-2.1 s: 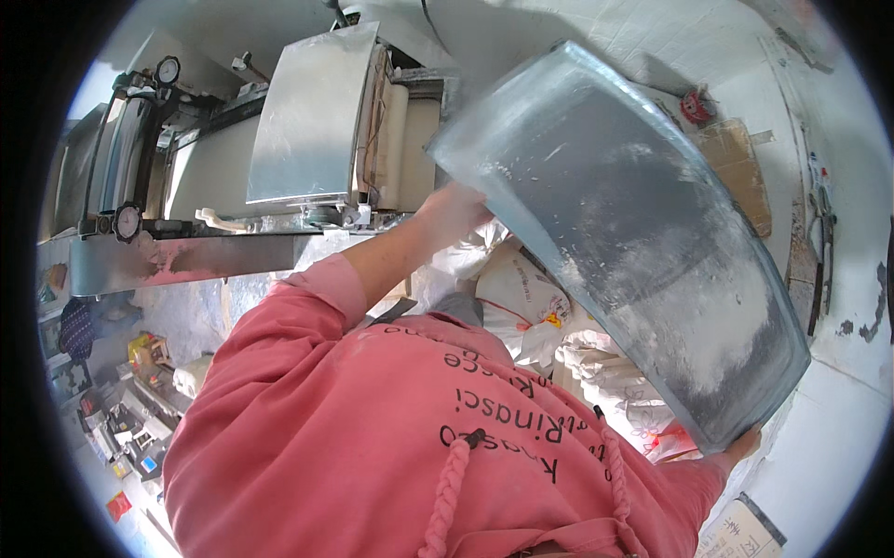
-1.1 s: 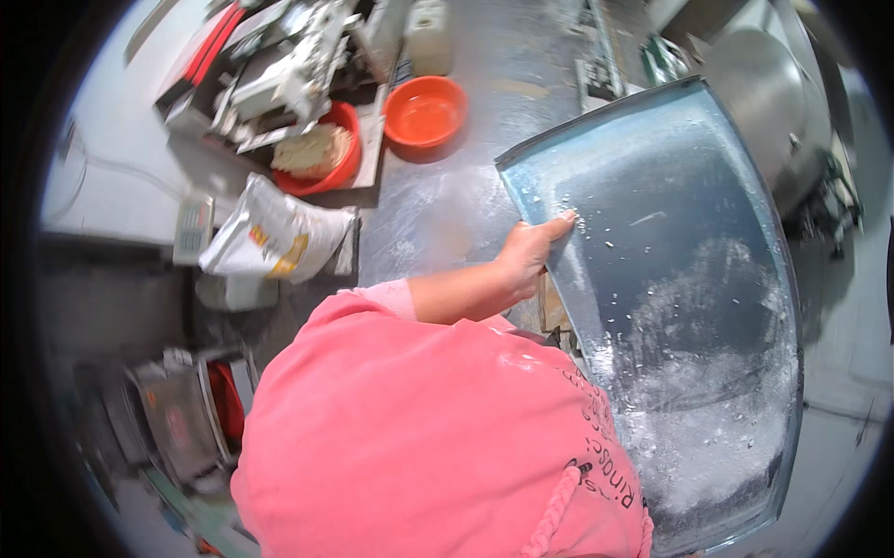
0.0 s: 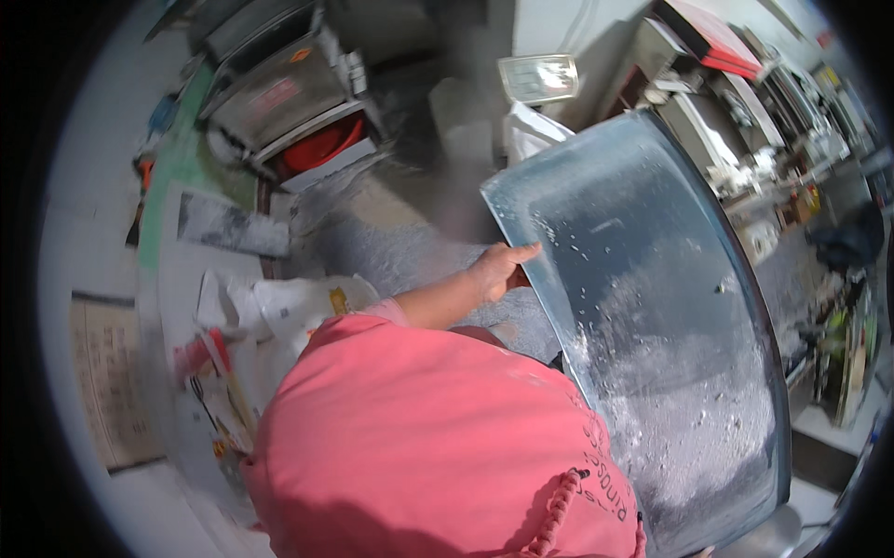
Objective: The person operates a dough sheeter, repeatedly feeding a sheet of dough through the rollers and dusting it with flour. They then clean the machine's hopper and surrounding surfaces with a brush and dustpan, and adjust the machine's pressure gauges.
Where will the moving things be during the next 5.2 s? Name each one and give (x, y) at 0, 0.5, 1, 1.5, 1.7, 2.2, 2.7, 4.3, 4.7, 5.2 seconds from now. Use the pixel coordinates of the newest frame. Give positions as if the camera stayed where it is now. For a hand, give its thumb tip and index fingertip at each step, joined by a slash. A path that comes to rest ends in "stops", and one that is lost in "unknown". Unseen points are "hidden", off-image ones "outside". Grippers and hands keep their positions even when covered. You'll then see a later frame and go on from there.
large rectangular metal tray: (657, 321) (630, 306) (637, 303) (683, 298) (741, 312) (781, 277) (764, 219) (625, 466) (593, 528) outside
left hand: (539, 247)/(544, 251) (460, 334)/(466, 322) (444, 339)/(445, 317) (408, 225)/(428, 206) (429, 261)/(462, 244) (469, 289)/(475, 277) (504, 238)/(522, 232) (533, 400)/(533, 392) (609, 442)/(609, 444) (598, 496)/(592, 494)
right hand: (714, 527)/(708, 529) (769, 438)/(764, 440) (766, 425)/(765, 422) (792, 460)/(803, 441) (829, 472)/(836, 455) unknown

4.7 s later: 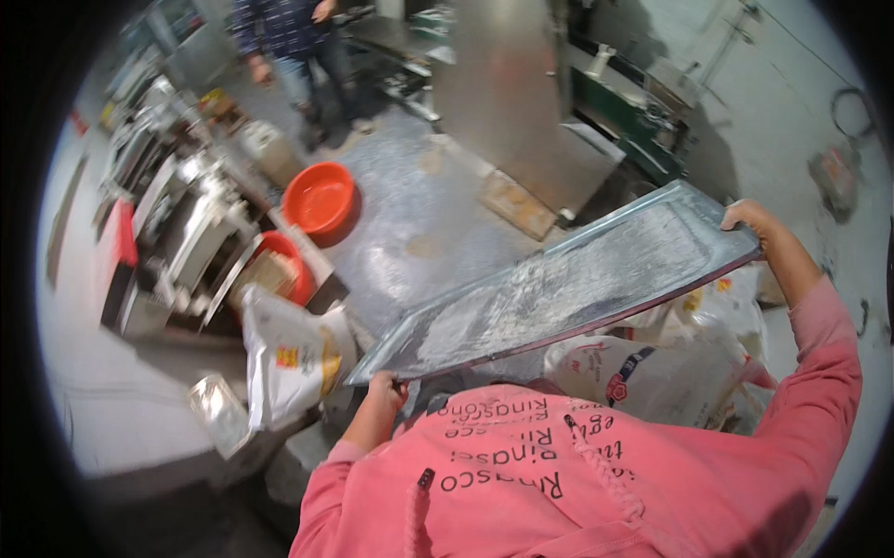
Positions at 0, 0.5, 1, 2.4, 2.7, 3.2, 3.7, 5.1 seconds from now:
large rectangular metal tray: (559, 290) (685, 316) (586, 356) (645, 293) (648, 317) (634, 332) stops
hinged steel flour hopper lid: hidden (385, 310) (385, 310) (385, 310) (385, 310) (392, 318) (369, 330) (441, 389)
left hand: (392, 374)/(394, 374) (497, 310)/(498, 318) (423, 233)/(432, 227) (352, 362)/(355, 335) (358, 361)/(362, 333) (346, 342)/(337, 330) (282, 311)/(277, 300) (350, 323)/(359, 296)
right hand: (725, 221)/(722, 222) (868, 312)/(865, 311) unknown

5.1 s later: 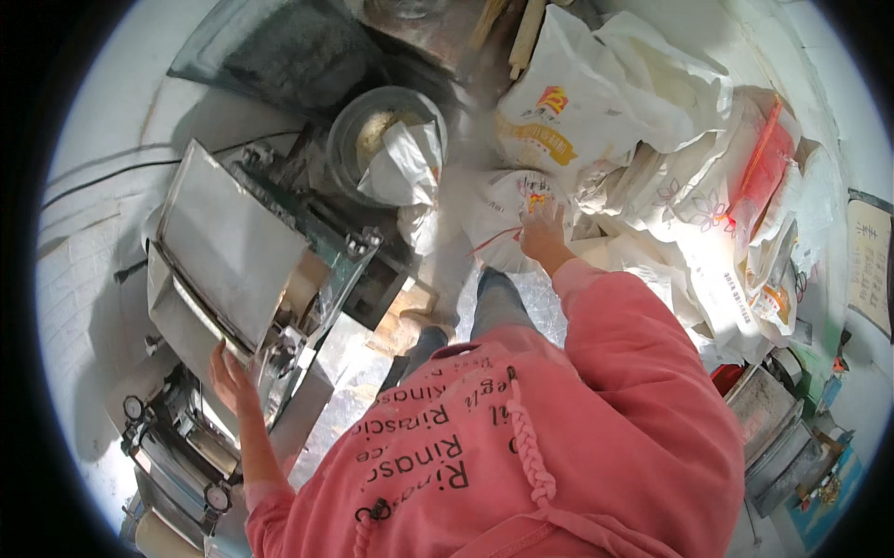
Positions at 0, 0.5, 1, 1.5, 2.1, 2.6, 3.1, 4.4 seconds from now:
metal flour scoop: hidden hidden hidden (791, 232) (826, 214) (653, 76) hidden (634, 78)
left hand: (227, 354)/(220, 342) (231, 352)/(226, 341) (222, 325)/(221, 316) (217, 311)/(215, 305) (203, 307)/(204, 305) (204, 339)/(204, 336) (184, 383)/(189, 381) (199, 358)/(204, 353)
right hand: (522, 235)/(523, 217) (547, 203)/(547, 202) (469, 269)/(467, 262) (776, 254)/(769, 246) (803, 237)/(798, 231) (672, 80)/(676, 78) (626, 83)/(632, 84) (631, 102)/(623, 103)

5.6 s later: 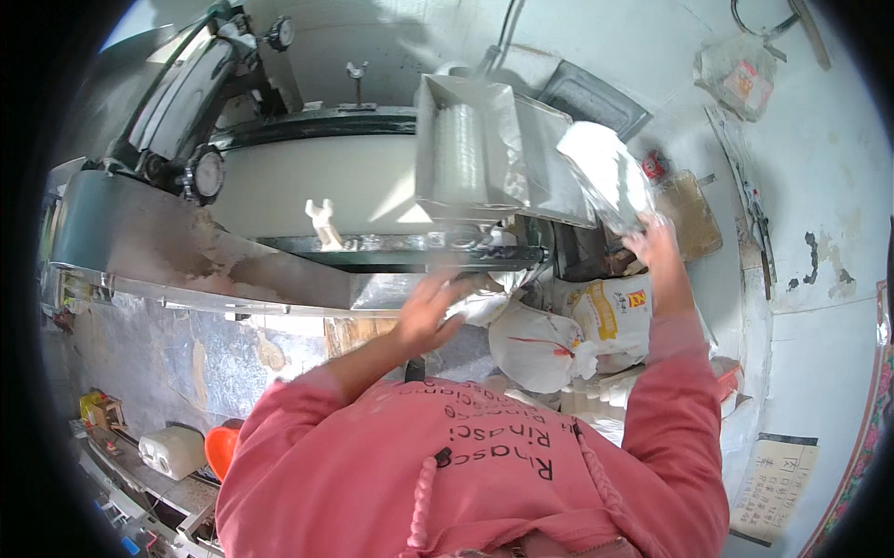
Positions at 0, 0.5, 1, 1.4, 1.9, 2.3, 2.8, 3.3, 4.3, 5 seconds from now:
metal flour scoop: (608, 174) (528, 114) (546, 154) (540, 168) (421, 312) (318, 441) (182, 422) (125, 313) (121, 243) (117, 250)
left hand: (457, 315)/(458, 283) (275, 375)/(273, 366) (169, 334)/(173, 335) (156, 271)/(160, 273) (139, 233)/(143, 236) (110, 229)/(114, 225) (114, 284)/(112, 262) (133, 285)/(131, 262) (123, 285)/(128, 264) (136, 284)/(136, 263)
right hand: (637, 212)/(634, 209) (574, 112)/(571, 110) (597, 159)/(594, 158) (562, 217)/(563, 218) (436, 373)/(444, 372) (318, 489)/(328, 486) (177, 461)/(190, 452) (130, 353)/(138, 347) (120, 266)/(123, 265) (117, 286)/(123, 282)

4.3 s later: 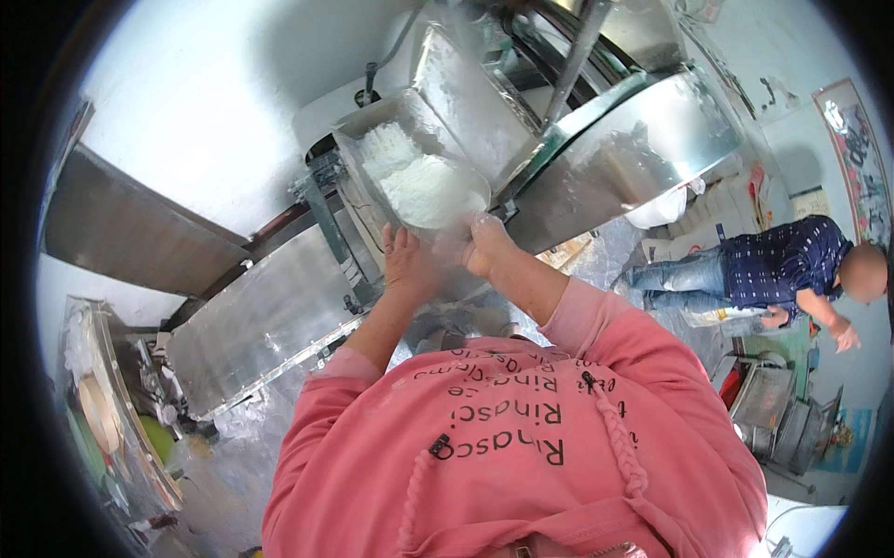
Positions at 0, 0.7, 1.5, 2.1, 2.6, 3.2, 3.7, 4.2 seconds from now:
hinged steel flour hopper lid: (472, 98) (472, 98) (465, 128) (454, 82) hidden hidden hidden hidden
metal flour scoop: (436, 193) (427, 205) (592, 319) (652, 289) (693, 211) (678, 87) (653, 54) (640, 49)
left hand: (430, 255)/(428, 226) (426, 254)/(418, 229) (429, 160)/(449, 141) (394, 120)/(423, 93) (338, 333)/(333, 333) (550, 241)/(544, 247) (611, 231)/(605, 237) (671, 118)/(669, 100)
right hand: (459, 215)/(449, 218) (449, 247)/(441, 245) (592, 387)/(594, 371) (662, 334)/(653, 322) (704, 242)/(695, 239) (697, 89)/(695, 88) (664, 44)/(657, 37) (646, 36)/(637, 28)

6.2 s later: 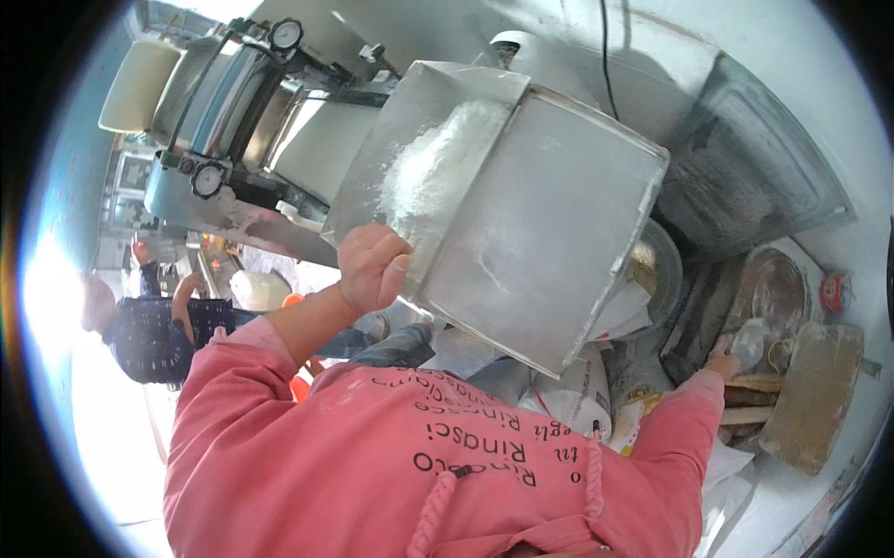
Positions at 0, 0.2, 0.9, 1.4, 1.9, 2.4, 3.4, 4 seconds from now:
hinged steel flour hopper lid: (538, 230) (538, 230) (538, 230) (538, 230) (538, 230) (477, 184) (355, 133) (279, 240)
metal flour scoop: (749, 343) (774, 302) hidden hidden hidden hidden hidden hidden
left hand: (404, 259)/(403, 256) (409, 261)/(404, 261) (346, 314)/(342, 298) (309, 314)/(311, 310) (259, 241)/(272, 249) (217, 172)/(242, 164) (220, 174)/(235, 164) (235, 172)/(251, 158)
right hand: (718, 341)/(720, 358) (748, 290)/(748, 293) (460, 184)/(452, 178) (459, 208)/(472, 204) (492, 141)/(507, 146) (470, 165)/(468, 132) (384, 158)/(412, 152) (330, 43)/(303, 31)

